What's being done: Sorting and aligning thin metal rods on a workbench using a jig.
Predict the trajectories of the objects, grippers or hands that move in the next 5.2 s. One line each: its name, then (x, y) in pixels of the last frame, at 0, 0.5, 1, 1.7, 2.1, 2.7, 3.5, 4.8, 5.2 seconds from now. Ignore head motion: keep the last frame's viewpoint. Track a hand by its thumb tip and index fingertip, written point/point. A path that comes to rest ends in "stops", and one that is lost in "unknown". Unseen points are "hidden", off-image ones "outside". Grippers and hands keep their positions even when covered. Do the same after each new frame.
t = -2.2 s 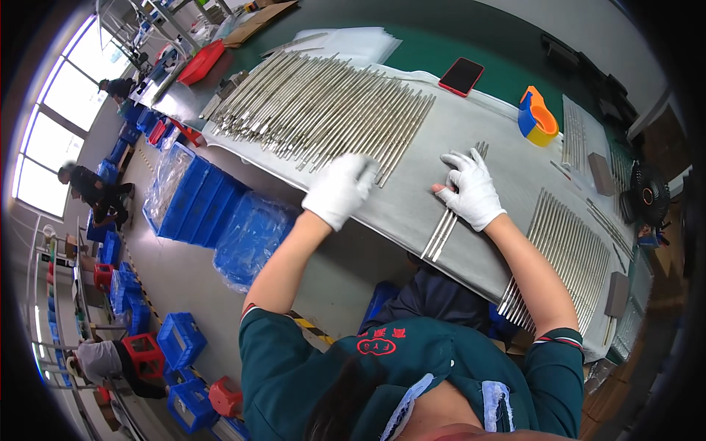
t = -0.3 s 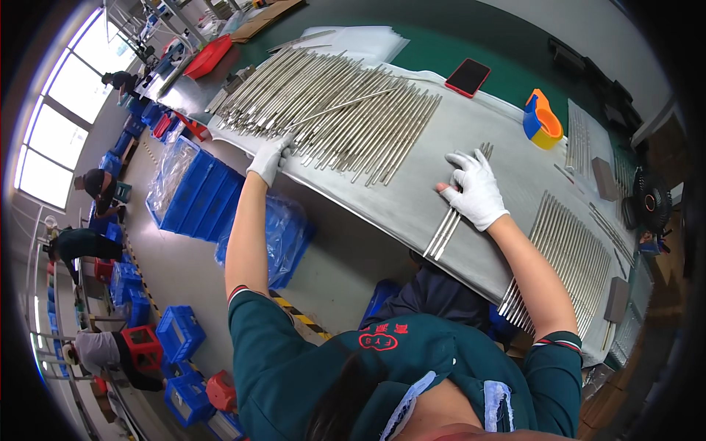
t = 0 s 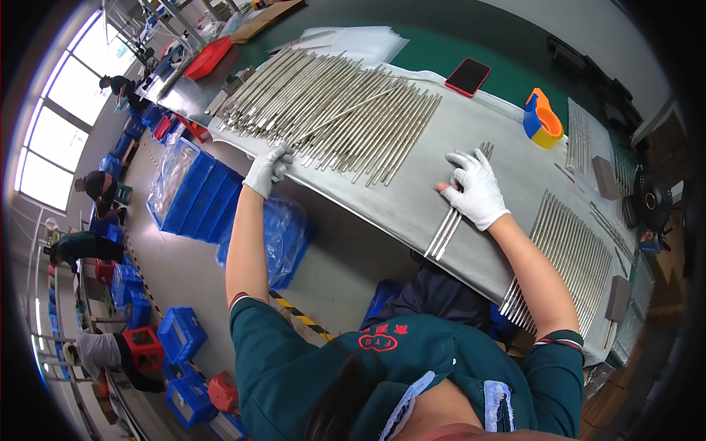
thin metal rod: (339, 116) (343, 99) (446, 192) (455, 200) stops
small bunch of metal rods: hidden hidden hidden (351, 95) (344, 96) (329, 77) (281, 82) hidden hidden
small bunch of metal rods: hidden hidden hidden hidden hidden hidden hidden (357, 90) (279, 77)
left hand: (283, 140)/(288, 152) (310, 134)/(314, 144) (401, 203)/(390, 212) (332, 116)/(321, 111) (320, 115)/(316, 112) (314, 96)/(306, 99) (290, 97)/(276, 91) (347, 111)/(335, 108) (283, 90)/(270, 87)

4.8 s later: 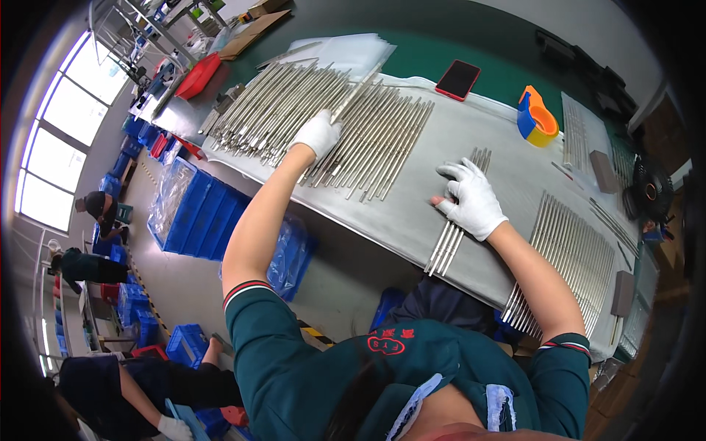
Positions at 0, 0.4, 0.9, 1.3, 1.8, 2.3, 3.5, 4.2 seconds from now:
small bunch of metal rods: (347, 101) (270, 93) hidden hidden hidden hidden hidden hidden
thin metal rod: hidden hidden hidden hidden hidden hidden (444, 201) (432, 190)
left hand: (338, 124)/(327, 121) (275, 105)/(261, 103) (268, 106)/(262, 102) (234, 121)/(222, 126) (248, 122)/(243, 128) (248, 119)/(240, 123) (420, 267)/(424, 237) (387, 230)/(403, 233)

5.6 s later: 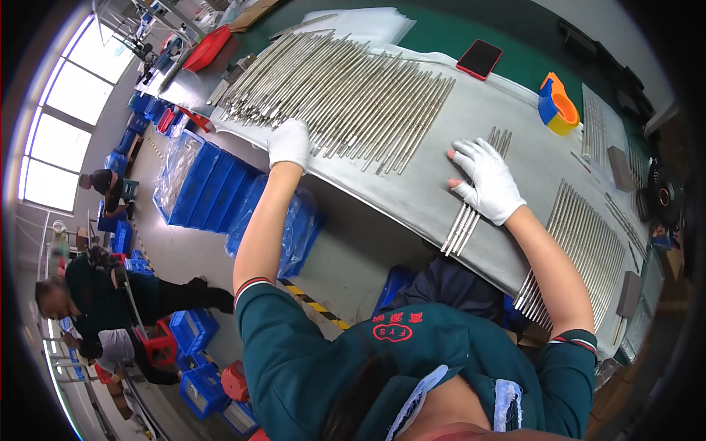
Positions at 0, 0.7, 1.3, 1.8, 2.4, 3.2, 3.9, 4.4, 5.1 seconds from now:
thin metal rod: hidden (343, 79) (463, 183) stops
small bunch of metal rods: hidden hidden hidden (375, 96) (371, 91) (274, 65) hidden hidden hidden
left hand: (299, 131)/(298, 132) (317, 106)/(318, 125) (398, 153)/(388, 146) (360, 117)/(348, 111) (360, 108)/(345, 105) (276, 81)/(263, 78) (350, 130)/(338, 130) (351, 130)/(334, 133) (346, 137)/(332, 138)
right hand: (452, 183)/(454, 152) (452, 183)/(454, 153) (451, 184)/(466, 174) (451, 184)/(471, 180) stops

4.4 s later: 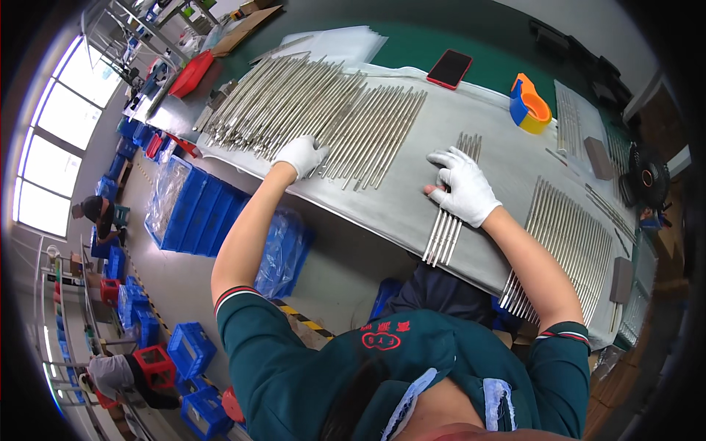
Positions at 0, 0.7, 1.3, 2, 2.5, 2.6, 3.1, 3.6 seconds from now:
pair of thin metal rods: hidden (341, 123) (423, 173) (439, 188) stops
thin metal rod: hidden hidden hidden hidden hidden hidden (384, 121) (431, 185)
left hand: (330, 149)/(314, 153) (325, 157)/(313, 158) (409, 204)/(401, 209) (329, 150)/(316, 155) (324, 152)/(313, 152) (323, 153)/(311, 154) (365, 161)/(362, 171) (365, 131)/(353, 134)

